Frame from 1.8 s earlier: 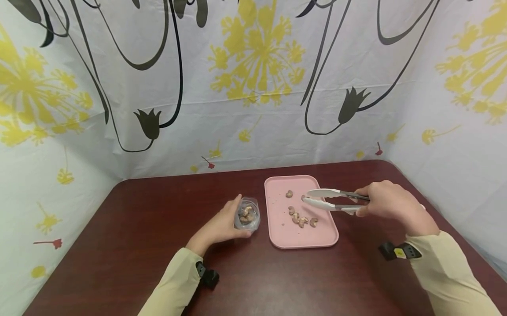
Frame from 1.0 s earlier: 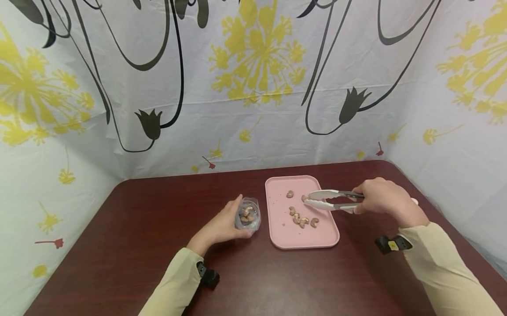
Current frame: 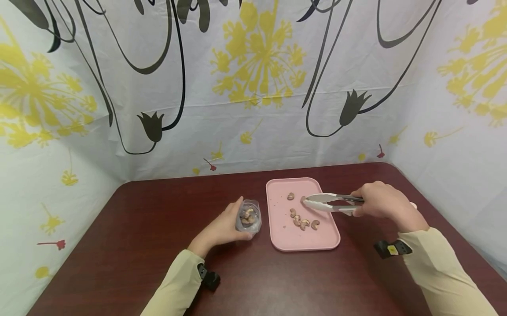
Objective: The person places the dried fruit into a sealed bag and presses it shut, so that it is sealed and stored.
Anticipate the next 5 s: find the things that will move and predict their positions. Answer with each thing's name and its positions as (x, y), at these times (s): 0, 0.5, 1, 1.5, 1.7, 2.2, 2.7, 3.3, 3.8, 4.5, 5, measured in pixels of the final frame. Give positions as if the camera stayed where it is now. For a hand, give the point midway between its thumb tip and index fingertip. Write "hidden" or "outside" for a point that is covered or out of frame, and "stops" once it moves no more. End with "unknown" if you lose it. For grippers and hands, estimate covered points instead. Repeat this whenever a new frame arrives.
white-tipped metal tongs: (339, 203) (328, 202) (316, 202) (300, 206) (294, 208) (284, 209) (287, 207) (300, 204) (314, 204) (332, 212) (339, 217)
brown cashew: (303, 199) (291, 200) (277, 199) (260, 204) (254, 209) (246, 214) hidden hidden hidden hidden hidden
right hand: (358, 211) (345, 207) (335, 208) (319, 209) (314, 214) (301, 213) (305, 212) (319, 207) (332, 208) (353, 218) (360, 222)

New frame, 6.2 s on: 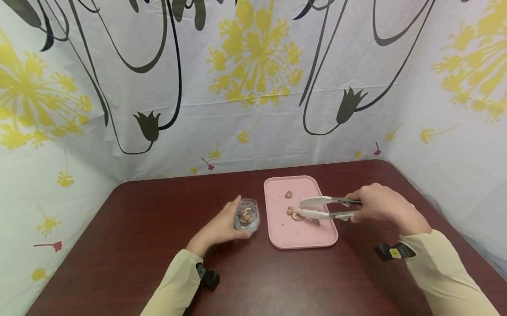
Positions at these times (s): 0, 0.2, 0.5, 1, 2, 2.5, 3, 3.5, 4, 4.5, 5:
white-tipped metal tongs: (334, 207) (337, 210) (337, 213) (333, 207) (326, 211) (324, 214) (323, 215) (322, 215) (319, 213) (303, 206) (287, 203)
curved pale and brown cashew: (295, 216) (294, 216) (294, 216) (291, 213) (290, 214) (288, 215) (287, 216) (285, 217) (281, 215) (265, 207) (249, 206)
right hand: (354, 214) (359, 216) (359, 217) (353, 215) (346, 215) (345, 218) (344, 220) (342, 219) (339, 216) (322, 209) (303, 209)

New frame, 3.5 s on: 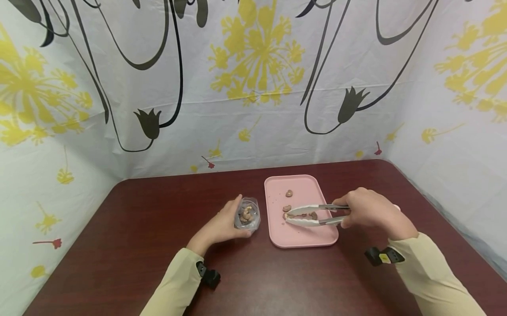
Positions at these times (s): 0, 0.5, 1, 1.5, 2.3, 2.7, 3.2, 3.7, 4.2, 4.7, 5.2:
white-tipped metal tongs: (323, 214) (320, 212) (304, 205) (288, 202) (276, 202) (284, 201) (296, 200) (309, 200) (319, 203) stops
curved pale and brown cashew: (286, 216) (281, 214) (266, 206) (249, 205) hidden hidden hidden hidden hidden hidden hidden
right hand: (343, 218) (340, 216) (323, 209) (304, 209) (297, 208) (302, 210) (315, 208) (328, 203) (339, 208) stops

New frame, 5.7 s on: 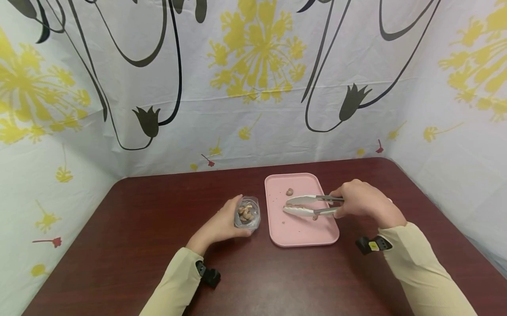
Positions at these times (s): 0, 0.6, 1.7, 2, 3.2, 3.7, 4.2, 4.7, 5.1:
white-tipped metal tongs: (318, 205) (317, 204) (317, 206) (317, 206) (317, 204) (302, 197) (283, 201) (275, 204) (278, 203)
brown cashew: (286, 205) (285, 207) (284, 206) (284, 207) (279, 204) (262, 200) (245, 207) (239, 211) hidden
right hand: (339, 210) (335, 208) (335, 210) (336, 210) (336, 208) (320, 202) (301, 206) stops

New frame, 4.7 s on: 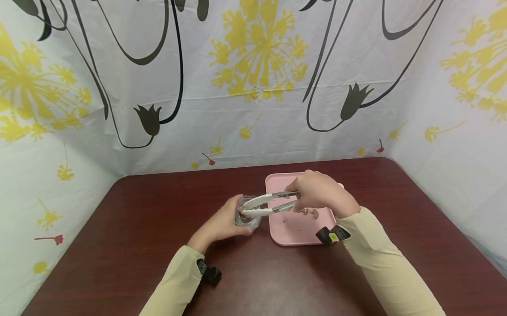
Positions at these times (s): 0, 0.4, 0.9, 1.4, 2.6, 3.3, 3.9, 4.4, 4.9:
white-tipped metal tongs: (276, 203) (279, 202) (290, 201) (304, 198) (341, 206) (338, 207) (329, 204) stops
brown cashew: (302, 210) (302, 210) (302, 210) (302, 210) (302, 210) (297, 208) (290, 205) stops
right hand: (298, 207) (299, 208) (308, 208) (322, 201) (362, 212) (357, 213) (349, 209) stops

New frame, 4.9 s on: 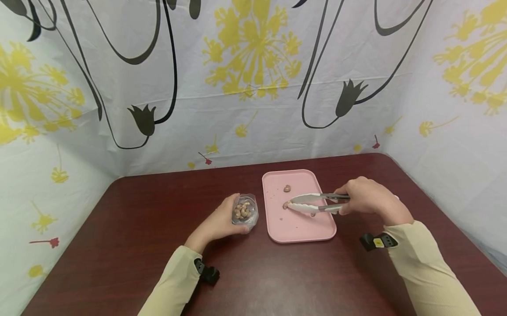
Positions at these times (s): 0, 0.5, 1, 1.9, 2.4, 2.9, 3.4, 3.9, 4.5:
white-tipped metal tongs: (323, 203) (320, 201) (306, 195) (277, 199) (273, 200) (275, 200) (286, 197) (300, 193) (313, 191)
brown cashew: (286, 205) (283, 203) (268, 198) (240, 204) (238, 207) hidden hidden hidden hidden
right hand: (342, 207) (340, 204) (325, 199) (295, 203) (291, 207) (293, 205) (308, 206) (317, 198) (333, 199)

